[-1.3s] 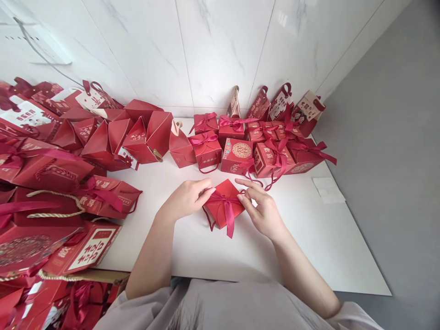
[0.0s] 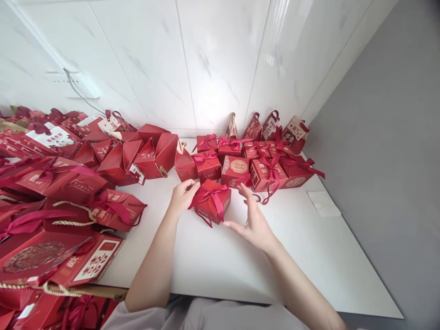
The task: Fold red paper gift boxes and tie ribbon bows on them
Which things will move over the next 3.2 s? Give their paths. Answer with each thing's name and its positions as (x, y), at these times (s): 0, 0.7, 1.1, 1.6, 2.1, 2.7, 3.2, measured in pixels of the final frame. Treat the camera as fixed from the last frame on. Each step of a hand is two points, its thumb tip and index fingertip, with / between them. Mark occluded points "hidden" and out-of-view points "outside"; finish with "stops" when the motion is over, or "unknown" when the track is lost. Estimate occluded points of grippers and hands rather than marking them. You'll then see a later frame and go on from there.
small red gift box with ribbon bow: (212, 202) (212, 200) (212, 201) (212, 201) (212, 202) (218, 203) (222, 205)
left hand: (200, 184)/(196, 193) (194, 188)/(194, 194) (183, 189)/(186, 194) (186, 190)/(195, 190) (196, 202)/(192, 203) (210, 202)/(213, 194) (211, 205)/(219, 192)
right hand: (225, 223)/(242, 186) (202, 261)/(187, 252) (179, 235)/(169, 220) (195, 256)/(180, 251) (233, 222)/(230, 211) (224, 225)/(229, 217) (236, 213)/(240, 221)

